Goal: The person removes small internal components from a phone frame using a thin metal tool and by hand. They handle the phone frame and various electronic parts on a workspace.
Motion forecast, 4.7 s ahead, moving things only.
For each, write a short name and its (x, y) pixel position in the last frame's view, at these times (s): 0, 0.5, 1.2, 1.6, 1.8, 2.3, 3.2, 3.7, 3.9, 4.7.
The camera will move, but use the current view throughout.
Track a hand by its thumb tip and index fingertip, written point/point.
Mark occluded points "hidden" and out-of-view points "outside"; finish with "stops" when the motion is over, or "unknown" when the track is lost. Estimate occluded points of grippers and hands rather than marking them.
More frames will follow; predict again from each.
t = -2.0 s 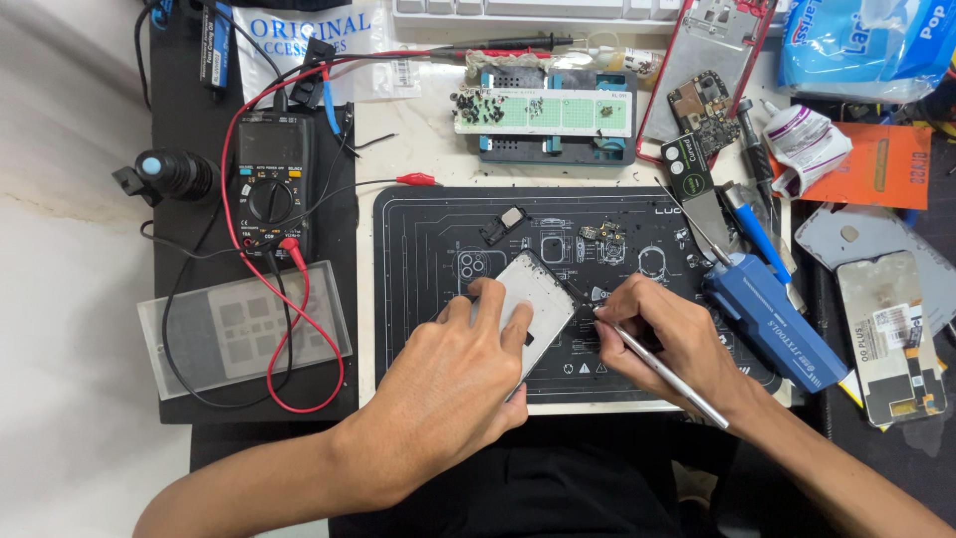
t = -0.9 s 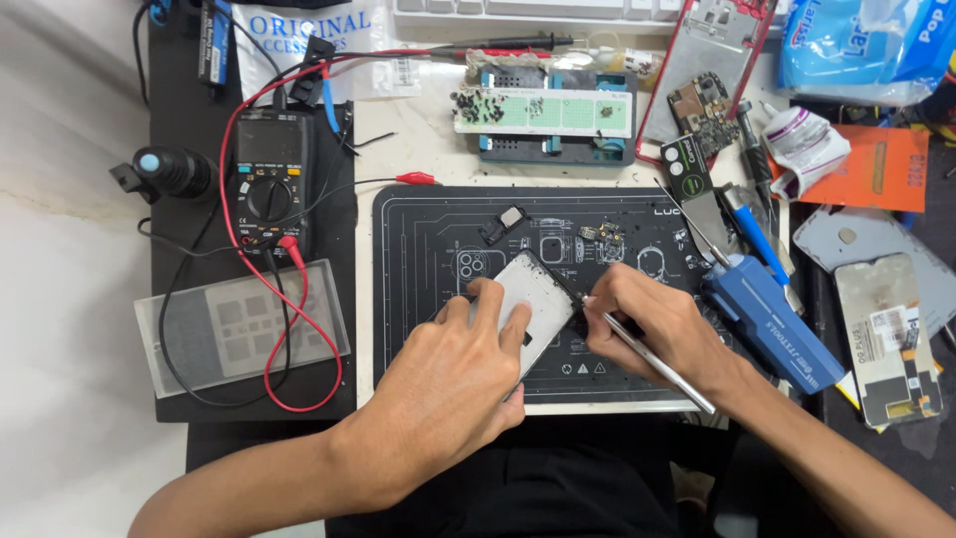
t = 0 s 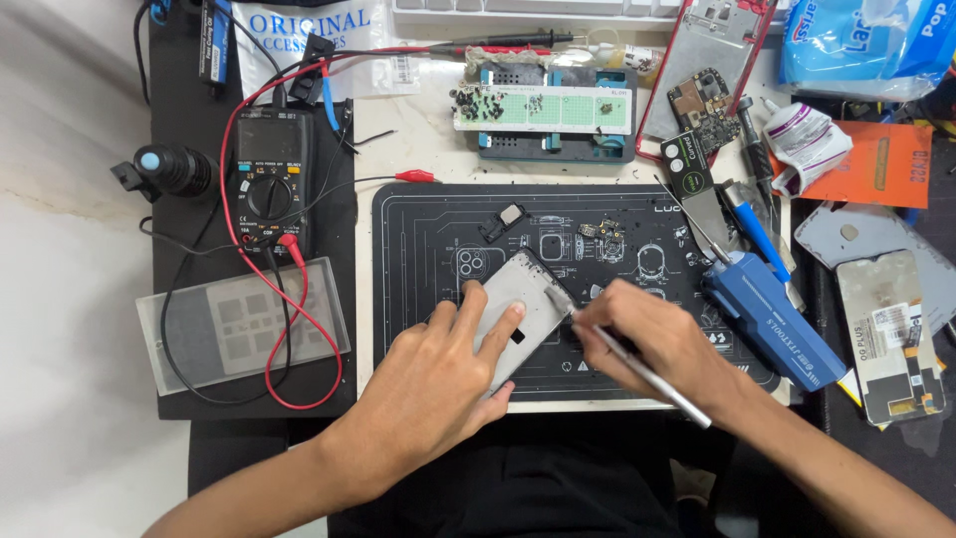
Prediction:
silver phone frame: (499, 329) (498, 326) (497, 328) (493, 327) (493, 326) (493, 329) (470, 308) (485, 312) (479, 301) (470, 283)
silver precision knife: (632, 362) (629, 364) (619, 347) (621, 347) (619, 345) (612, 339) (613, 329) (635, 354) (636, 355) (637, 344)
left hand: (503, 395)/(512, 301) (505, 391)/(511, 301) (503, 390)/(513, 302) (502, 392)/(510, 302) (500, 390)/(506, 302) (500, 395)/(509, 305) (475, 342)/(510, 290) (484, 350)/(515, 293) (498, 342)/(517, 285) (480, 320)/(516, 278)
right hand: (573, 340)/(578, 324) (588, 340)/(591, 317) (582, 332)/(587, 313) (578, 332)/(587, 314) (581, 330)/(591, 315) (567, 326)/(579, 309) (564, 303)/(582, 291) (583, 330)/(600, 312) (586, 331)/(603, 317) (592, 326)/(602, 310)

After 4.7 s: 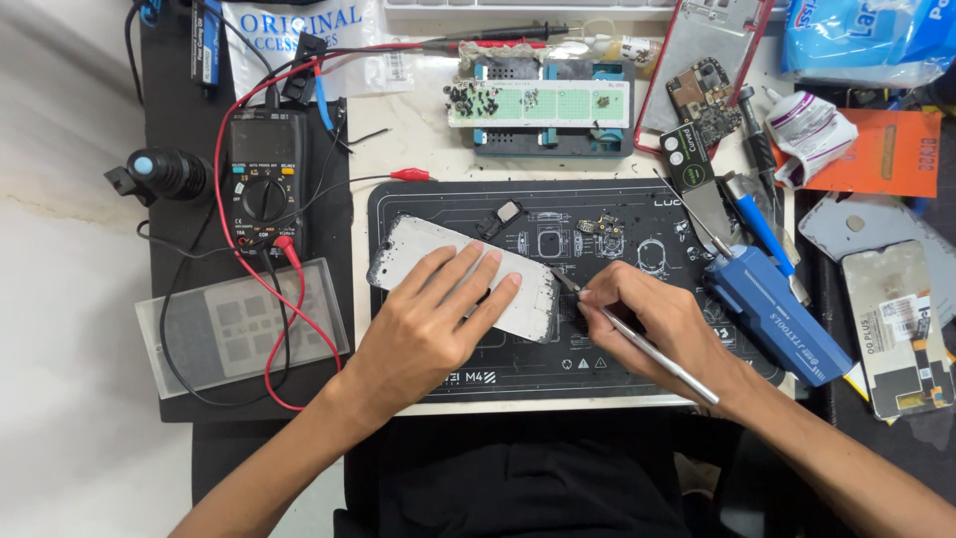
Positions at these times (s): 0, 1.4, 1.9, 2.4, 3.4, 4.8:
silver precision knife: (635, 336) (632, 349) (634, 334) (632, 344) (631, 343) (648, 362)
right hand: (589, 319)/(598, 303) (585, 327)/(597, 307) (585, 318)/(590, 297) (585, 329)/(599, 311) (583, 332)/(592, 310) (596, 348)/(604, 325)

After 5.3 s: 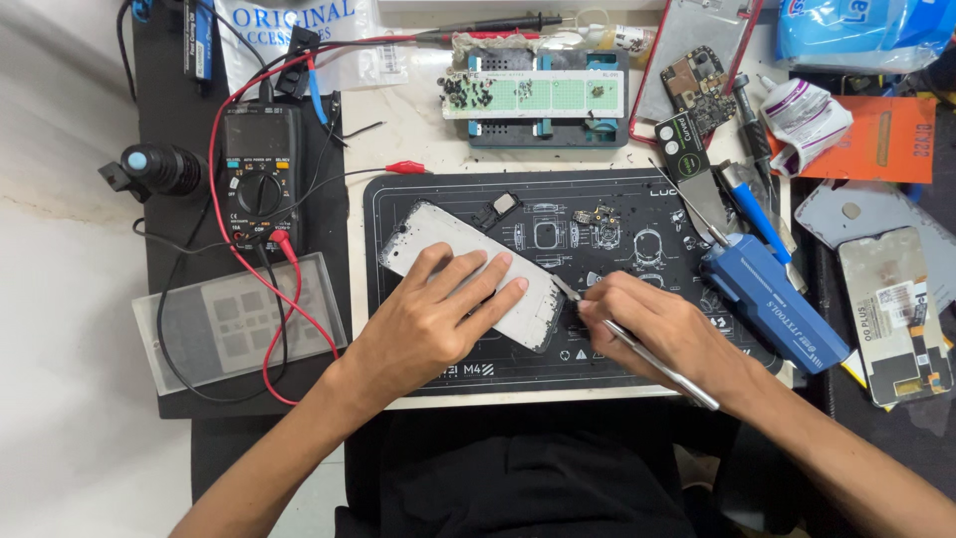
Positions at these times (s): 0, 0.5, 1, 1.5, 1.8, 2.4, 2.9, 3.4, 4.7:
silver phone frame: (472, 276) (475, 272) (475, 267) (474, 259) stops
silver precision knife: (635, 344) (666, 346) (650, 363) (632, 348) (645, 352) (636, 347) (633, 342) (639, 349) (633, 356)
left hand: (482, 315)/(515, 278) (487, 312)/(518, 276) (485, 308)/(518, 274) (484, 302)/(516, 273) (482, 299)/(515, 270) (480, 299)/(512, 268) (479, 301)/(513, 273) (475, 296)/(512, 273) (473, 294)/(513, 273)
right hand: (589, 344)/(588, 315) (608, 326)/(620, 310) (595, 335)/(614, 319) (590, 328)/(595, 306) (595, 330)/(606, 311) (588, 332)/(594, 313) (590, 325)/(592, 305) (592, 334)/(598, 314) (586, 344)/(592, 316)

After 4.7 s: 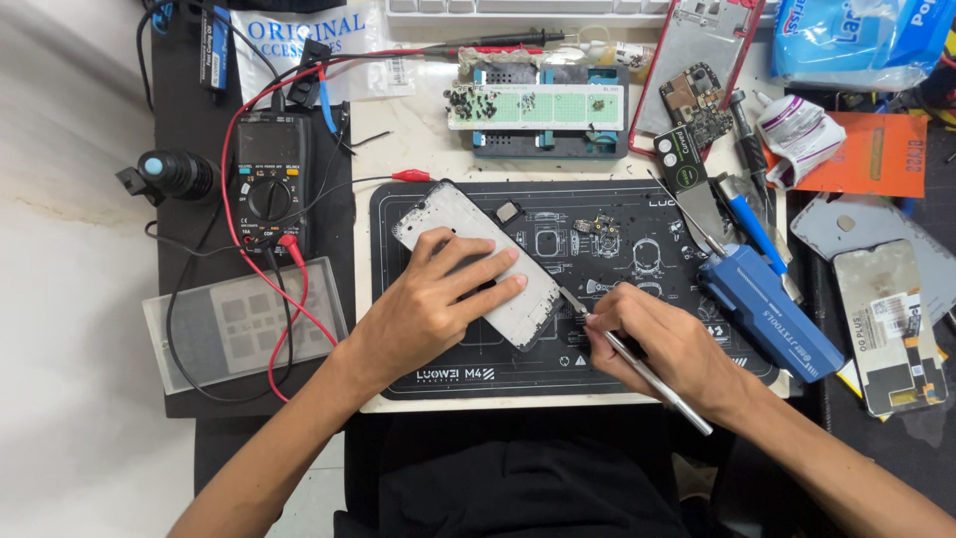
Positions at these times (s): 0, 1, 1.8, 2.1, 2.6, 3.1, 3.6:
silver precision knife: (636, 362) (645, 362) (633, 357) (634, 356) (633, 354) (621, 347) (622, 351)
right hand: (590, 350)/(596, 322) (594, 345)/(602, 322) (584, 346)/(593, 325) (581, 346)/(592, 326) (577, 345)/(590, 324) (582, 332)/(586, 311) (580, 336)/(586, 314)

